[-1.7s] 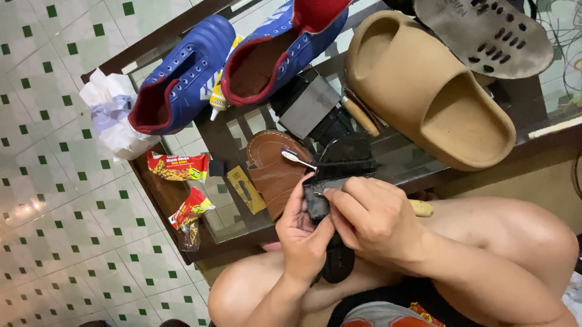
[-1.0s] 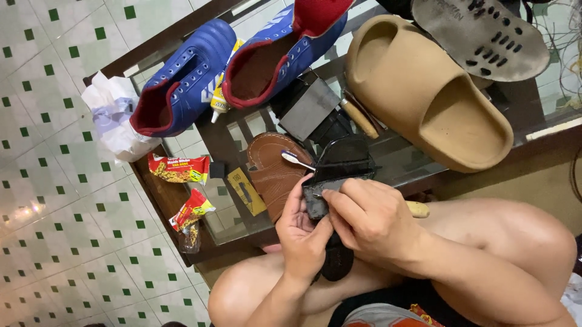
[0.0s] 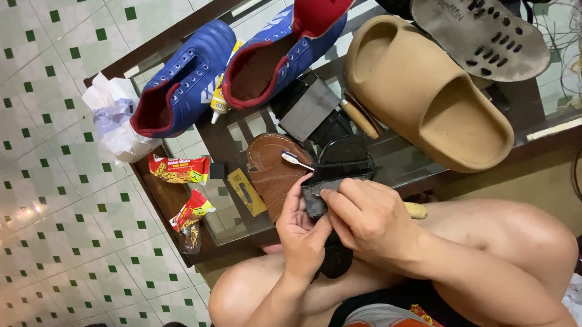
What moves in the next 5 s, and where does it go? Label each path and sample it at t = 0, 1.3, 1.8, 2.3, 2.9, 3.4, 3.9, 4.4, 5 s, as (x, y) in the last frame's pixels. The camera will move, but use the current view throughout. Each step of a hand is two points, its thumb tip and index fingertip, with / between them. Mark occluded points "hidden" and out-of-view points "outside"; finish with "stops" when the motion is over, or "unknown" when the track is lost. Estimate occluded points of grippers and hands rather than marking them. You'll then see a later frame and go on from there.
left hand: (332, 219)/(311, 176) (331, 218)/(312, 176) (330, 218)/(313, 174) (332, 217)/(313, 174) (333, 213)/(314, 174) (335, 212)/(315, 173) (334, 211)/(316, 173) stops
right hand: (329, 207)/(324, 194) (330, 207)/(324, 193) (329, 206)/(323, 193) (331, 207)/(324, 193) (331, 204)/(323, 192) (331, 203)/(323, 191) (332, 201)/(324, 189) (327, 194)/(322, 189) (327, 194)/(323, 186)

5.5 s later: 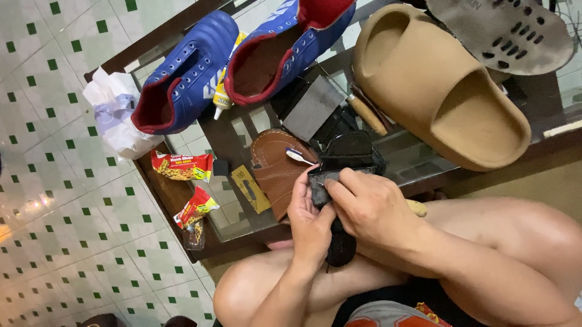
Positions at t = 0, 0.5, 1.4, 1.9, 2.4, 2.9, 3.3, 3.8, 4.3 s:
small blade tool with pale wooden handle: (416, 208) (427, 207) (425, 216) (427, 219) (426, 223) (424, 227) (430, 222) (430, 224) (429, 227)
left hand: (340, 202)/(318, 165) (335, 200)/(308, 165) (334, 208)/(310, 169) (337, 211)/(315, 171) stops
right hand: (330, 190)/(328, 185) (331, 198)/(325, 191) (335, 204)/(332, 189) (338, 198)/(333, 187) (337, 199)/(335, 186) (338, 201)/(334, 187) (344, 194)/(341, 179) (347, 194)/(342, 180) (344, 198)/(339, 185)

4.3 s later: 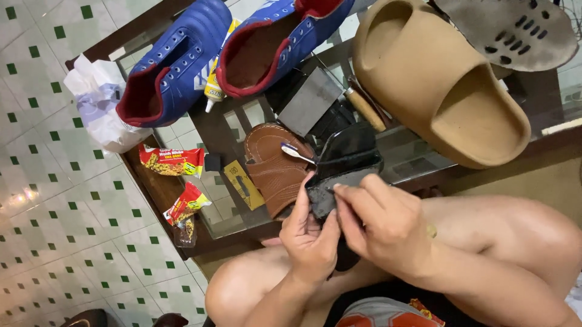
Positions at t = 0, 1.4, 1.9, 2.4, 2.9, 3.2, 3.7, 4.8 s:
black sandal: (336, 180) (335, 186) (335, 188) (331, 193) (328, 194) (330, 194) (328, 193) (336, 188)
small blade tool with pale wooden handle: (431, 232) (426, 215) (423, 213) (430, 208) (422, 212) (425, 212) (424, 215) (421, 222)
right hand: (343, 200)/(338, 187) (335, 202)/(329, 191) (335, 200)/(328, 193) (341, 188)/(336, 179) (336, 196)/(330, 185) (338, 191)/(335, 184) (335, 191)/(333, 183) (331, 206)/(327, 193)

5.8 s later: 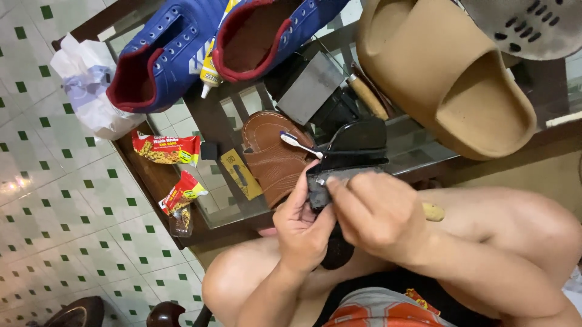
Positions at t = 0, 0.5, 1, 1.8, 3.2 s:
small blade tool with pale wooden handle: (433, 212) (435, 209) (439, 207) (444, 206) (438, 211)
right hand: (336, 192)/(331, 178) (340, 185)/(334, 173) (340, 180)/(337, 171) (341, 180)/(338, 169) (335, 191)/(328, 177)

